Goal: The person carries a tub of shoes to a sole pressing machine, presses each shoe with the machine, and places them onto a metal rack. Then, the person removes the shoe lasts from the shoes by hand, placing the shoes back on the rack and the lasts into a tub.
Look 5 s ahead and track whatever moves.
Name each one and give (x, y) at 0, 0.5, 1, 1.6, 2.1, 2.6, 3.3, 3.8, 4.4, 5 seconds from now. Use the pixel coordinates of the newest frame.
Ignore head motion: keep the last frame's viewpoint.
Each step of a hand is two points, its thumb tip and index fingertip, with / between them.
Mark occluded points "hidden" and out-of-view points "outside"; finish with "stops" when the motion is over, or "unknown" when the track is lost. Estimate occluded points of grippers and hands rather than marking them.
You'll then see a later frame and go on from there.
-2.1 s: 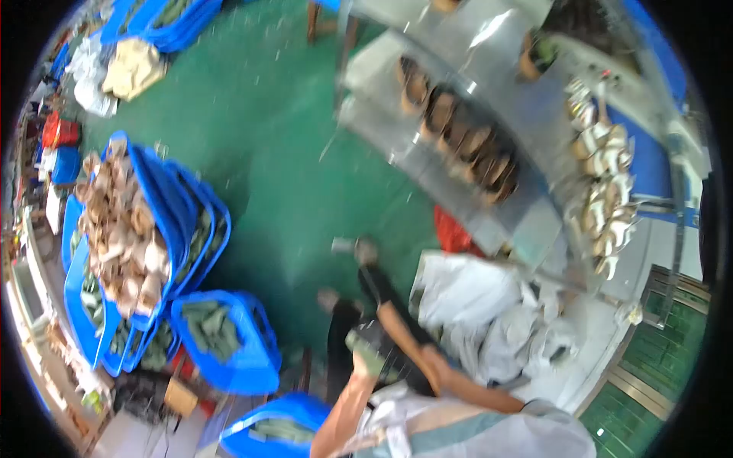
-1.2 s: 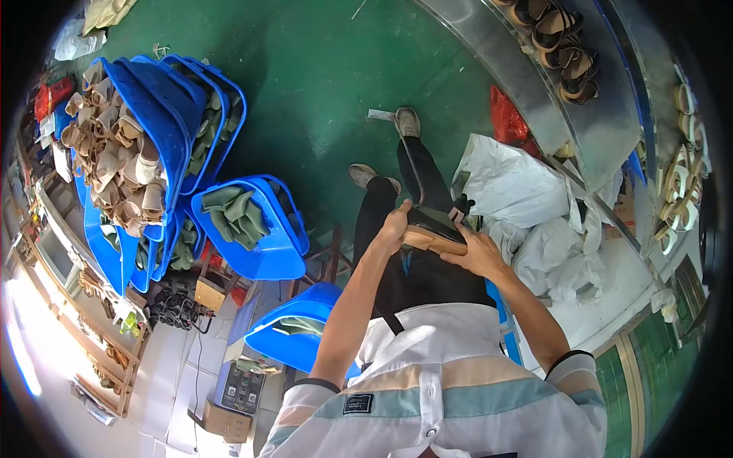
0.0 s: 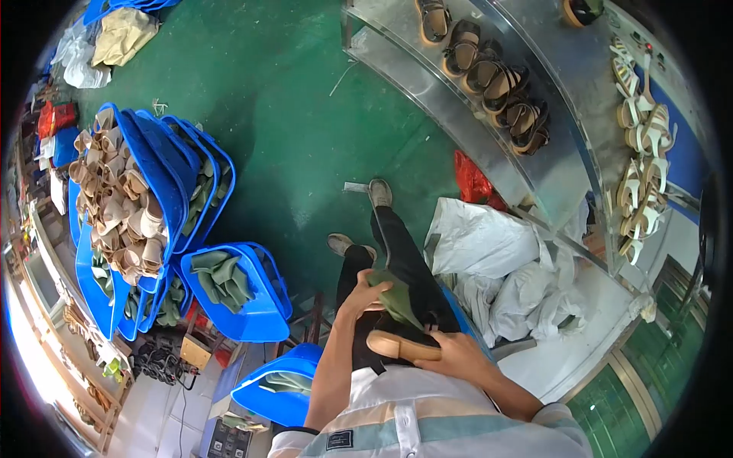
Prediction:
black sandal with tan sole: (404, 345) (482, 62) (500, 88) stops
green shoe last: (395, 298) (309, 344) (301, 395) hidden hidden hidden hidden hidden hidden hidden
black sandal with tan sole: (581, 11) (581, 11) (581, 11) (576, 0) (480, 232) (405, 268) (403, 343) (405, 348) (402, 296) (399, 289)
green shoe last: (592, 6) (592, 6) (592, 6) (589, 2) (492, 196) (374, 248) (400, 323) (401, 300) (402, 281) (403, 274)
left hand: (391, 280)/(377, 272) (289, 334)/(279, 330) (299, 381)/(280, 372) (255, 380)/(240, 385) (421, 261)/(422, 199) (384, 329)/(362, 281) (390, 295)/(409, 314) (388, 295)/(397, 322) (379, 272)/(384, 272) (389, 246)/(390, 263)
right hand: (420, 357)/(433, 329) (511, 71)/(495, 56) (473, 124)/(468, 115) outside/(588, 14) (520, 222)/(527, 207) (394, 304)/(403, 259) (412, 354)/(412, 310) (411, 353)/(405, 316) (414, 309)/(420, 272) (411, 307)/(421, 272)

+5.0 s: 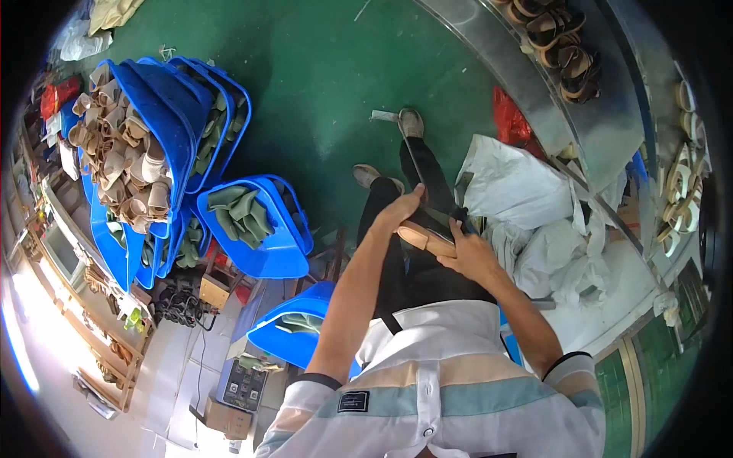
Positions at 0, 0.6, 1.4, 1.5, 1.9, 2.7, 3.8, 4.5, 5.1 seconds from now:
black sandal with tan sole: (429, 237) (427, 254) (580, 61) (574, 47) (577, 53) stops
green shoe last: (435, 220) (436, 229) (304, 315) (305, 336) hidden hidden hidden hidden hidden
black sandal with tan sole: hidden hidden hidden hidden hidden hidden (437, 251) (430, 234) (429, 248)
green shoe last: hidden hidden hidden hidden hidden hidden (430, 235) (429, 216) (432, 228)
left hand: (421, 185)/(421, 205) (417, 218)/(399, 217) (294, 300)/(272, 289) (300, 329)/(276, 319) (337, 326)/(325, 319) (280, 255)/(259, 238) (395, 217)/(424, 223) (411, 200)/(421, 207) (410, 211)/(407, 219)
right hand: (442, 260)/(455, 220) (441, 277)/(456, 241) (599, 67)/(591, 39) (582, 67)/(579, 45) outside unknown

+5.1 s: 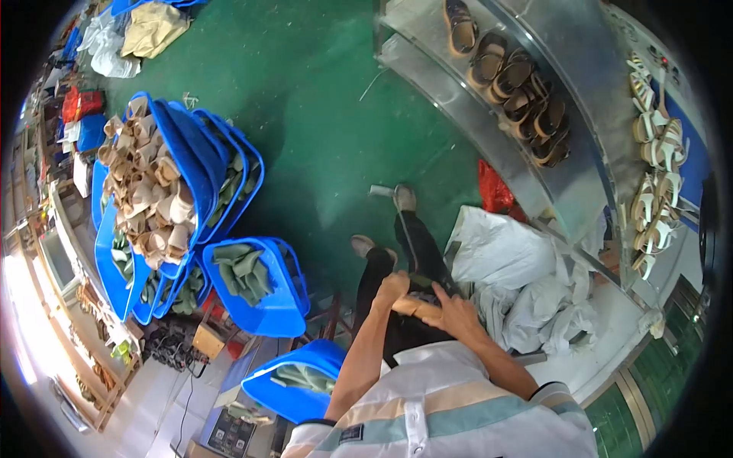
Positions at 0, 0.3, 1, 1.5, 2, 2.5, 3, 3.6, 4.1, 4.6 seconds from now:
black sandal with tan sole: (419, 307) (421, 314) (471, 81) (513, 80) (514, 92) stops
green shoe last: (421, 286) (425, 283) (357, 313) (317, 400) (318, 385) (300, 383) hidden hidden hidden hidden
metal T-shaped hook rod: (408, 235) (408, 235) (408, 235) (408, 235) (408, 235) (412, 234) (486, 316) (499, 351) (493, 348) (486, 343)
left hand: (403, 274)/(399, 282) (411, 276)/(402, 283) (340, 302)/(341, 305) (309, 394)/(292, 392) (319, 388)/(301, 384) (276, 382)/(263, 378) (263, 358)/(251, 348) (302, 358)/(293, 347) (325, 353)/(319, 341) (336, 362)/(331, 351)
right hand: (427, 323)/(437, 285) (429, 324)/(442, 286) (489, 86)/(481, 70) (503, 65)/(504, 46) (418, 262)/(399, 252) (432, 267)/(435, 264) (511, 349)/(509, 347) (506, 379)/(505, 378) (503, 375)/(501, 372) (497, 369)/(496, 369)

